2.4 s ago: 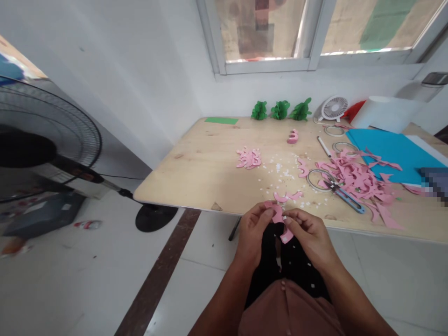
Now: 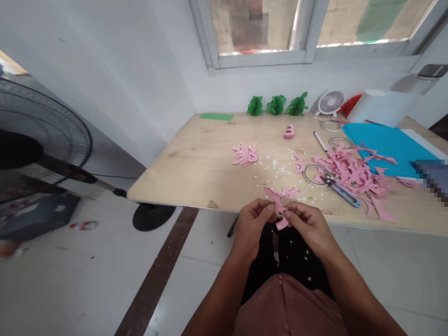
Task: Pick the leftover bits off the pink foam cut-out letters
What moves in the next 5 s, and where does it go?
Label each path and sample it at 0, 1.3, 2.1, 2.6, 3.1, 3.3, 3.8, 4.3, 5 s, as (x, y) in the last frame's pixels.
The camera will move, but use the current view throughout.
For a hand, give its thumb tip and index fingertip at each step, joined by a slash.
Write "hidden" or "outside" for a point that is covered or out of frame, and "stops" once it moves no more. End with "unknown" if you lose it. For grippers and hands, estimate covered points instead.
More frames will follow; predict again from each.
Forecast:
pink foam cut-out shaped like a 3: (279, 207) (285, 195) (285, 195) (285, 196) (284, 198) stops
left hand: (275, 207)/(275, 207) (278, 213)/(279, 215) (276, 218)/(281, 213) (274, 217)/(278, 215) (275, 216)/(279, 216) (274, 215)/(278, 215) (274, 222)/(279, 219) (274, 220)/(278, 222) (274, 218)/(276, 224)
right hand: (284, 212)/(280, 217) (283, 213)/(281, 221) (282, 216)/(284, 227) (281, 216)/(279, 224) (281, 218)/(279, 224) (282, 218)/(280, 226) (283, 216)/(281, 224) (282, 216)/(285, 228) (282, 217)/(284, 228)

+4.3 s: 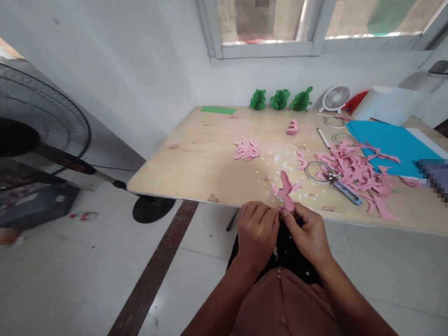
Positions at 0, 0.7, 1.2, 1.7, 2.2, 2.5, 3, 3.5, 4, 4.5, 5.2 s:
pink foam cut-out shaped like a 3: (286, 192) (284, 194) (287, 192) (293, 190) (286, 193) (286, 193) (284, 195) (286, 196) (289, 194) (313, 187) (313, 187)
left hand: (276, 215)/(279, 218) (275, 214)/(278, 220) (271, 212)/(272, 216) (260, 197)/(261, 199) (280, 192)/(283, 194) (283, 195)/(280, 196) (281, 197)/(280, 197) (283, 199)/(281, 199) (287, 197)/(286, 200) (275, 190)/(276, 188) (285, 185)/(285, 185)
right hand: (284, 212)/(286, 223) (284, 212)/(285, 224) (285, 211)/(283, 218) (290, 205)/(286, 213) (285, 209)/(282, 218) (283, 211)/(280, 218) (286, 209)/(285, 217) (288, 204)/(282, 201) (289, 198)/(285, 204) (313, 191)/(309, 194) (314, 191)/(306, 196)

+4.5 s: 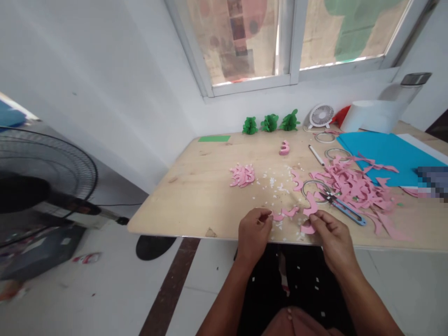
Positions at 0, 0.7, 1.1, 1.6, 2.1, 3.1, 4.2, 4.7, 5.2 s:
pink foam cut-out shaped like a 3: (310, 211) (309, 212) (311, 206) (284, 155) (274, 160) (269, 162) stops
pink foam cut-out shaped like a 3: (285, 215) (290, 212) (284, 196) (268, 163) (269, 159) stops
left hand: (271, 218)/(273, 215) (283, 210)/(283, 209) (278, 202)/(278, 202) (267, 161)/(264, 162) (267, 159)/(265, 159) stops
right hand: (310, 216)/(307, 219) (311, 217)/(305, 222) (312, 209)/(307, 215) (284, 157)/(282, 163) (273, 162)/(272, 166) (269, 162)/(266, 163) stops

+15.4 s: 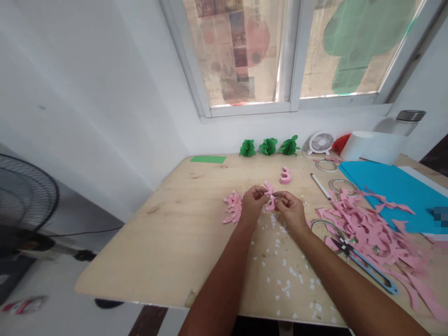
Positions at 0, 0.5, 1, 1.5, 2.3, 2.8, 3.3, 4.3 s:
pink foam cut-out shaped like a 3: (270, 196) (270, 196) (273, 196) (273, 196) (277, 201) (276, 203) (275, 212) (277, 211)
pink foam cut-out shaped like a 3: (270, 197) (270, 197) (272, 197) (272, 197) (276, 202) (275, 204) (274, 213) (276, 212)
left hand: (272, 196)/(267, 193) (272, 196)/(267, 193) (274, 199)/(270, 195) (274, 198)/(269, 194) (280, 201)/(276, 195) (275, 199)/(273, 189) (273, 202)/(273, 194) (270, 194)/(271, 194)
right hand: (274, 201)/(273, 196) (275, 198)/(273, 195) (273, 199)/(273, 201) (274, 199)/(274, 200) (279, 195)/(277, 197) (278, 196)/(277, 199) (274, 201)/(274, 205) (273, 200)/(274, 204)

